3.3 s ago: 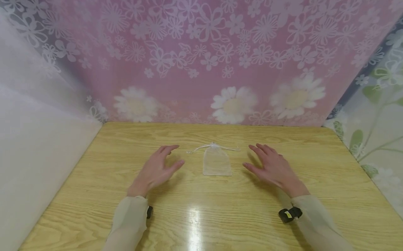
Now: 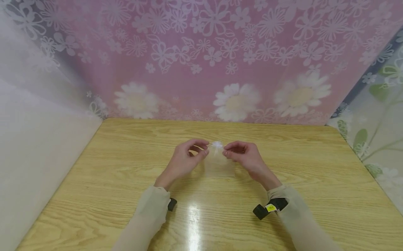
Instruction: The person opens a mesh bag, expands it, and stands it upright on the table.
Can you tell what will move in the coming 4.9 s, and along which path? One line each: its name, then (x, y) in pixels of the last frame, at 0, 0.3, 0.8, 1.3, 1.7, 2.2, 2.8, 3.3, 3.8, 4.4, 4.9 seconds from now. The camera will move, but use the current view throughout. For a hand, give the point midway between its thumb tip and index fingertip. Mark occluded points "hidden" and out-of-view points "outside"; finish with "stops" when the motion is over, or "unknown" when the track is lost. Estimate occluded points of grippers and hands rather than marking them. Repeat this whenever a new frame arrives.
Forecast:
left hand: (213, 147) (214, 145) (214, 147) (215, 149) (217, 151) (216, 155) (215, 156) (214, 155) stops
right hand: (228, 151) (226, 152) (224, 154) (226, 149) (223, 152) (222, 155) stops

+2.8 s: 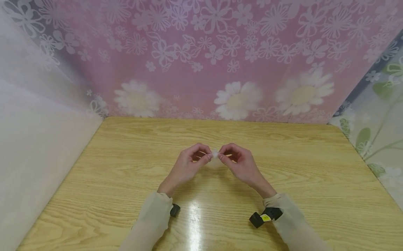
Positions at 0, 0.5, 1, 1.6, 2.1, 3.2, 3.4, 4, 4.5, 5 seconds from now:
left hand: (216, 155) (215, 155) (214, 155) (214, 156) (213, 157) (212, 157) (212, 157) (209, 156) stops

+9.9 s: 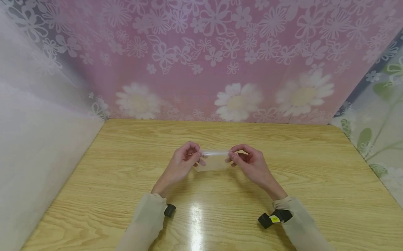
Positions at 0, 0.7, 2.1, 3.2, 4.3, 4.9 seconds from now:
white mesh drawstring bag: (214, 160) (215, 162) (217, 166) (218, 170) (217, 173) (215, 163)
left hand: (206, 153) (205, 154) (213, 159) (212, 168) (209, 169) (208, 156)
right hand: (234, 154) (235, 154) (232, 158) (234, 167) (234, 168) (232, 159)

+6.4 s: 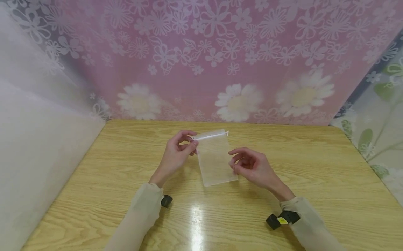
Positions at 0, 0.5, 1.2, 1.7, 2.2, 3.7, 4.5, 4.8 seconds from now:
white mesh drawstring bag: (216, 158) (217, 155) (219, 158) (222, 160) (222, 160) (218, 163) (218, 171) (219, 168)
left hand: (202, 138) (203, 137) (210, 148) (213, 158) (216, 167) (214, 154) (217, 157) (217, 156)
right hand: (235, 161) (236, 158) (238, 155) (240, 154) (240, 154) (240, 156) (235, 158) (234, 157)

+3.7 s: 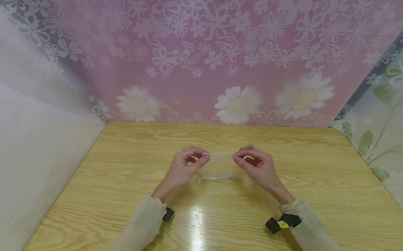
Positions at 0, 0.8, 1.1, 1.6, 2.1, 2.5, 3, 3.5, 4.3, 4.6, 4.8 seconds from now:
white mesh drawstring bag: (218, 166) (217, 174) (219, 171) (217, 174) (216, 175) (217, 178) (215, 176) (214, 169) (213, 170) (214, 171) (211, 174)
left hand: (213, 157) (216, 160) (217, 159) (218, 163) stops
right hand: (239, 158) (234, 161) (234, 160) (230, 164) (226, 164) (226, 164) (225, 166) (231, 156) (225, 160) stops

